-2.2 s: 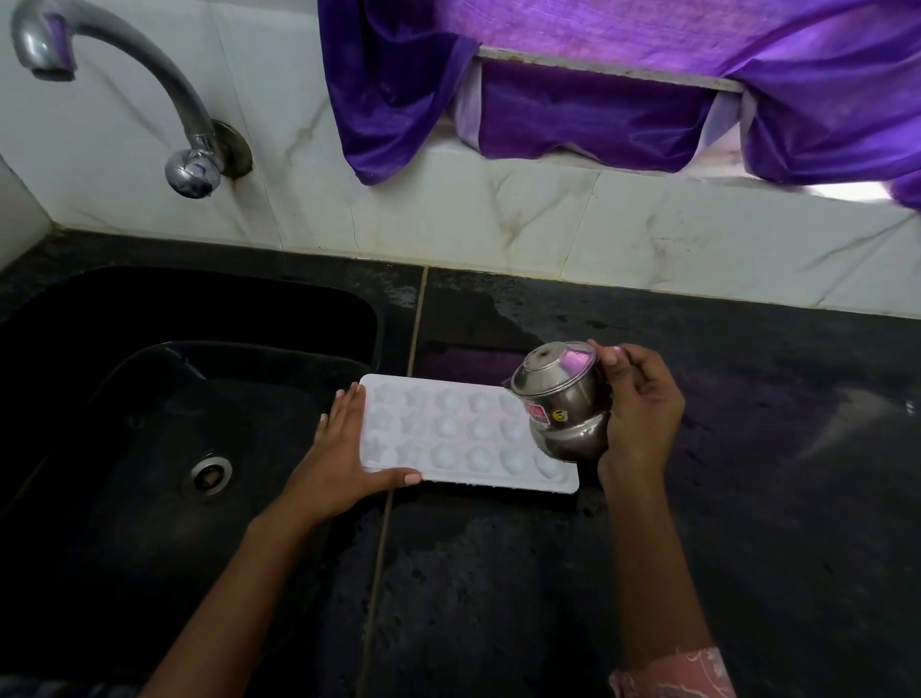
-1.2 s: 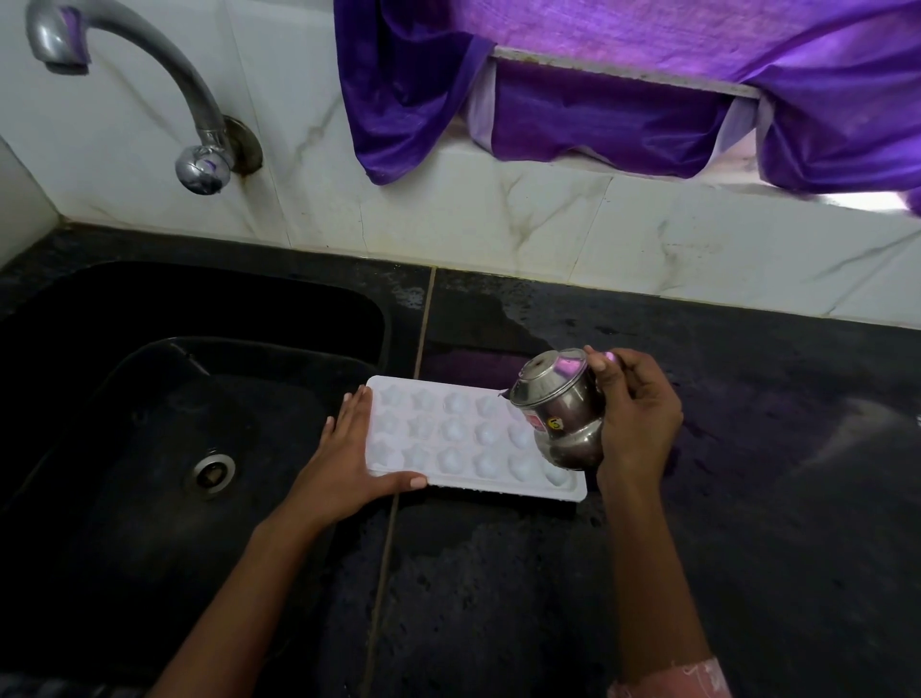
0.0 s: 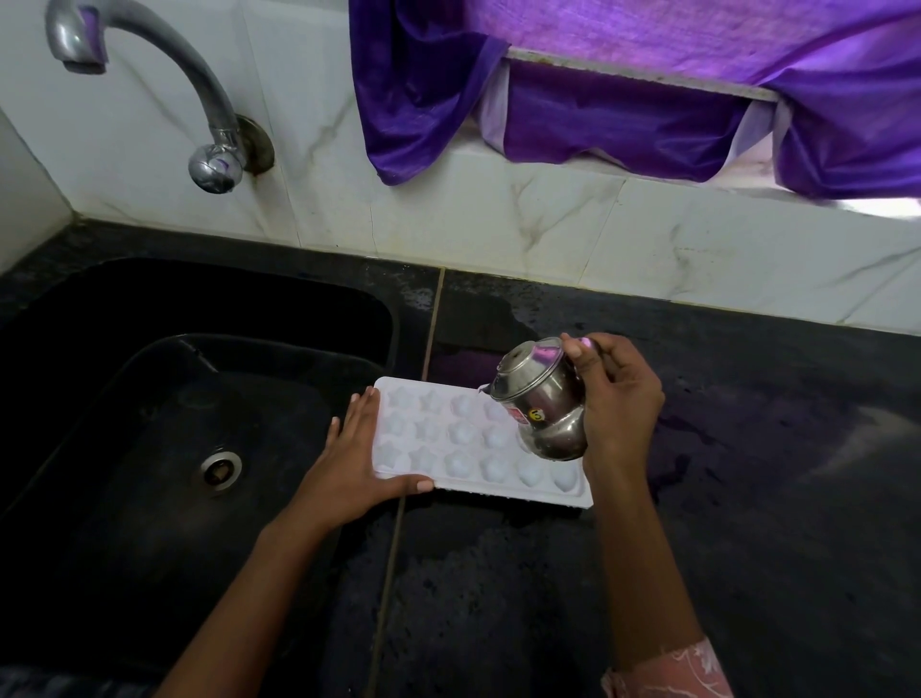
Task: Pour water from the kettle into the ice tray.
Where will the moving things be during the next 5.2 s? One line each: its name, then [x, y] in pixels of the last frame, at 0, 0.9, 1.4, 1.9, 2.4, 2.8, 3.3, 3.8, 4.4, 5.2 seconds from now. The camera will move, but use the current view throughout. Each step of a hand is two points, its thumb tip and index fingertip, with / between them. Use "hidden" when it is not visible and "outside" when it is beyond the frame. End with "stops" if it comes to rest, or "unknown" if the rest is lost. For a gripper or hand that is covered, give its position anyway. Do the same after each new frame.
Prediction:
small steel kettle: [544, 397] [514, 392] [501, 389] [500, 386] [487, 380] [466, 374] [465, 370] [487, 372] [629, 433] [647, 458]
right hand: [562, 338]/[568, 343] [542, 334]/[549, 337] [520, 330]/[525, 334] [517, 325]/[525, 328] [510, 322]/[519, 323] [478, 315]/[486, 315] [473, 314]/[481, 312] [521, 316]/[527, 316] [668, 378]/[681, 384] [674, 403]/[684, 408]

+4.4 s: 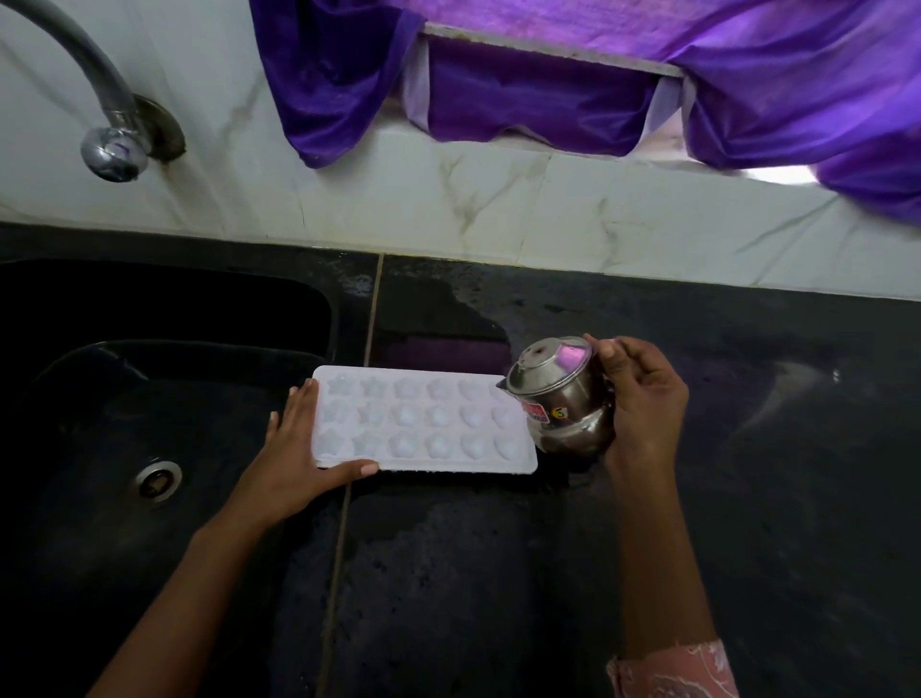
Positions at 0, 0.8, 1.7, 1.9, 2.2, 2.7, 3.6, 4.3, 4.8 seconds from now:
small steel kettle: [560, 396] [578, 418] [571, 411] [555, 410] [544, 411] [541, 410] [532, 405] [509, 401] [508, 400]
right hand: [592, 340]/[602, 344] [600, 364]/[607, 366] [613, 362]/[610, 361] [594, 355]/[597, 356] [568, 355]/[576, 356] [562, 352]/[572, 349] [565, 348]/[571, 348] [525, 341]/[532, 338] [525, 339]/[531, 336]

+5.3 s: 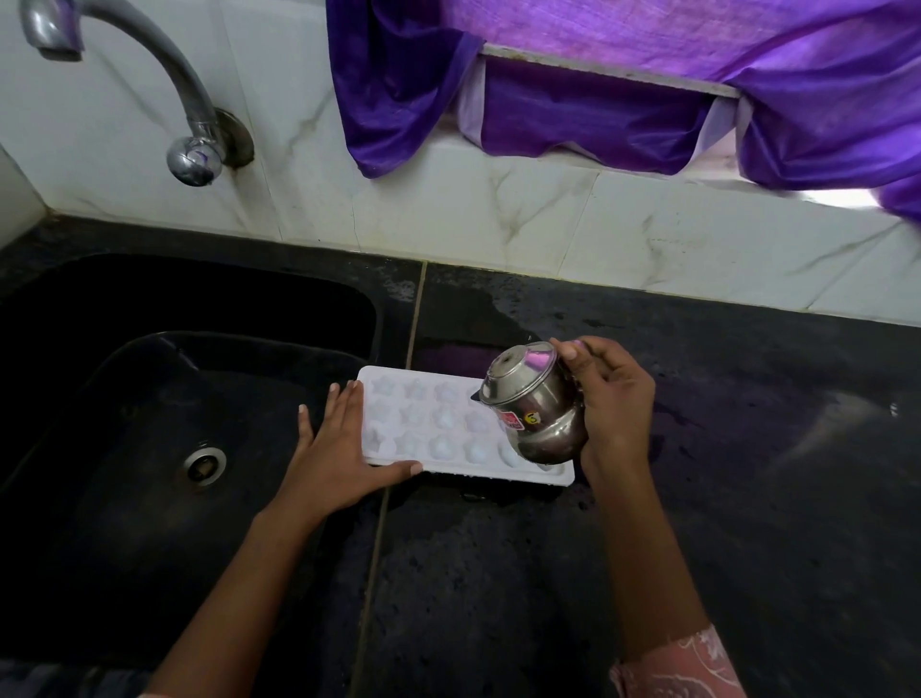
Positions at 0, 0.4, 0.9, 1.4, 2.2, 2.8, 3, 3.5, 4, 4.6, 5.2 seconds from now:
small steel kettle: [535, 402] [519, 402] [514, 396] [503, 397] [481, 385] [472, 386] [459, 384] [441, 380] [441, 383] [556, 413] [624, 461]
right hand: [557, 346]/[563, 345] [527, 345]/[531, 344] [522, 339]/[530, 336] [520, 340]/[526, 339] [483, 327]/[491, 323] [484, 328]/[491, 326] [467, 328]/[474, 323] [436, 325]/[444, 320] [451, 324]/[457, 320] [580, 353]/[588, 353] [645, 408]/[656, 405]

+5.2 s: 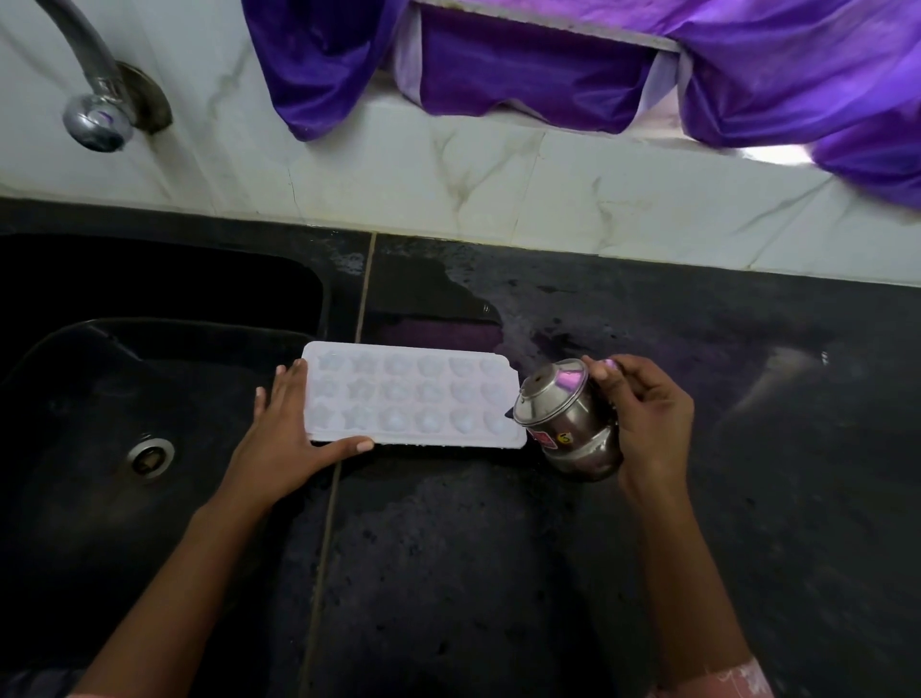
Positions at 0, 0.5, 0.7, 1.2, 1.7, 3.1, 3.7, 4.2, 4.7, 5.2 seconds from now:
small steel kettle: [568, 419] [573, 417] [572, 419] [559, 412] [541, 404] [504, 398] [497, 394] [496, 395] [469, 389] [459, 390]
right hand: [588, 365]/[597, 361] [588, 364]/[597, 358] [590, 365]/[597, 360] [586, 356]/[591, 353] [557, 348]/[563, 341] [517, 340]/[524, 335] [501, 339]/[508, 331] [511, 336]/[517, 331] [480, 330]/[488, 325] [460, 331]/[468, 325]

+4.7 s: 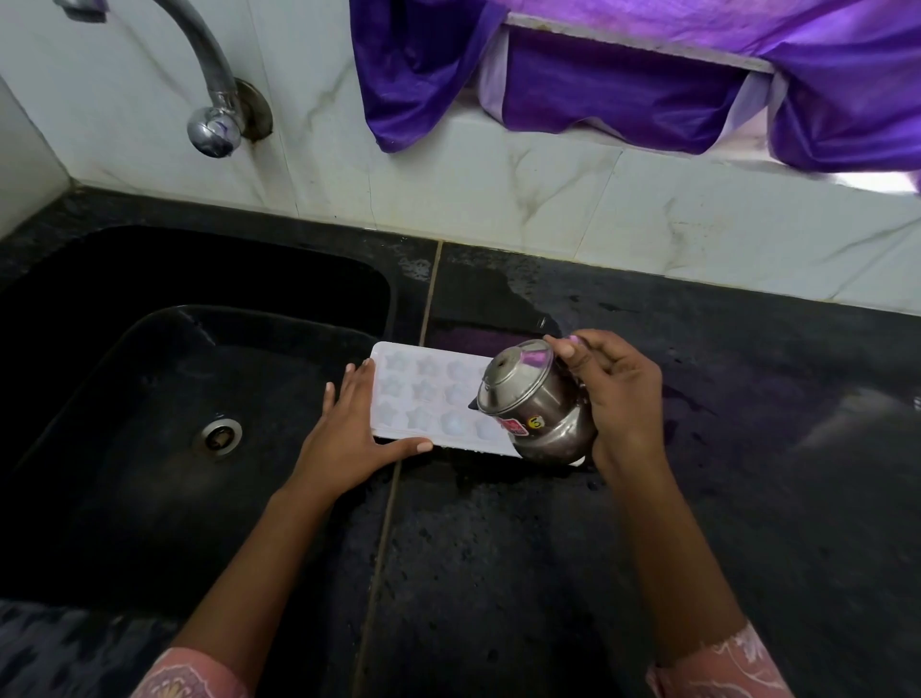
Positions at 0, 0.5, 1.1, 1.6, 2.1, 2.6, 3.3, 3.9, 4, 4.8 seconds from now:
small steel kettle: [537, 402] [528, 402] [527, 397] [511, 391] [494, 390] [490, 384] [478, 384] [452, 382] stops
right hand: [552, 344]/[562, 340] [533, 344]/[543, 339] [531, 342]/[539, 336] [525, 330]/[534, 325] [492, 333]/[503, 329] [487, 329]/[497, 324] [486, 326]/[497, 319] [447, 325]/[457, 324] [446, 324]/[454, 324] [455, 325]/[463, 321]

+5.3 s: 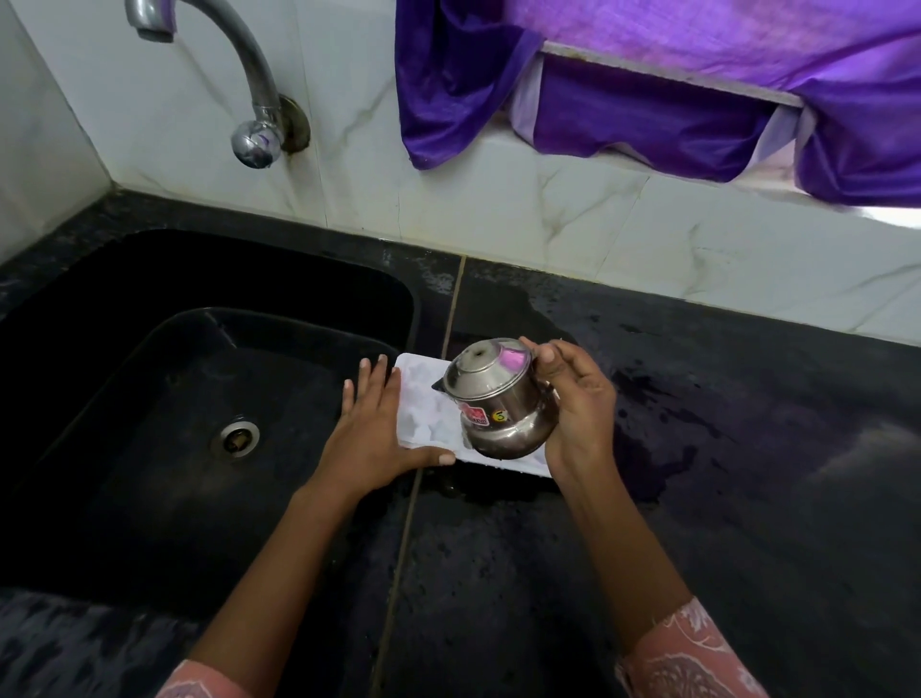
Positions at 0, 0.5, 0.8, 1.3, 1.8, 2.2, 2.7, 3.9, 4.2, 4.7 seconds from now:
small steel kettle: [501, 399] [504, 370] [507, 346] [510, 311] stops
white ice tray: [501, 417] [501, 417] [501, 417] [501, 417] [501, 417] [501, 417] [501, 417] [494, 417] [489, 417] [420, 442]
left hand: [464, 452]/[399, 354] [485, 371]/[484, 344] [485, 346]/[487, 315] [492, 324]/[487, 284] [488, 324]/[482, 287] [497, 323]/[463, 276] [503, 407]/[449, 323] [465, 457]/[396, 358] [457, 462]/[388, 362] [383, 503]/[287, 389]
right hand: [537, 345]/[537, 345] [561, 330]/[551, 328] [557, 321]/[557, 316] [554, 304]/[559, 293] [550, 308]/[555, 297] [553, 308]/[562, 294] [542, 365]/[559, 341] [512, 477]/[574, 382] [512, 478]/[581, 378] [455, 521]/[531, 387]

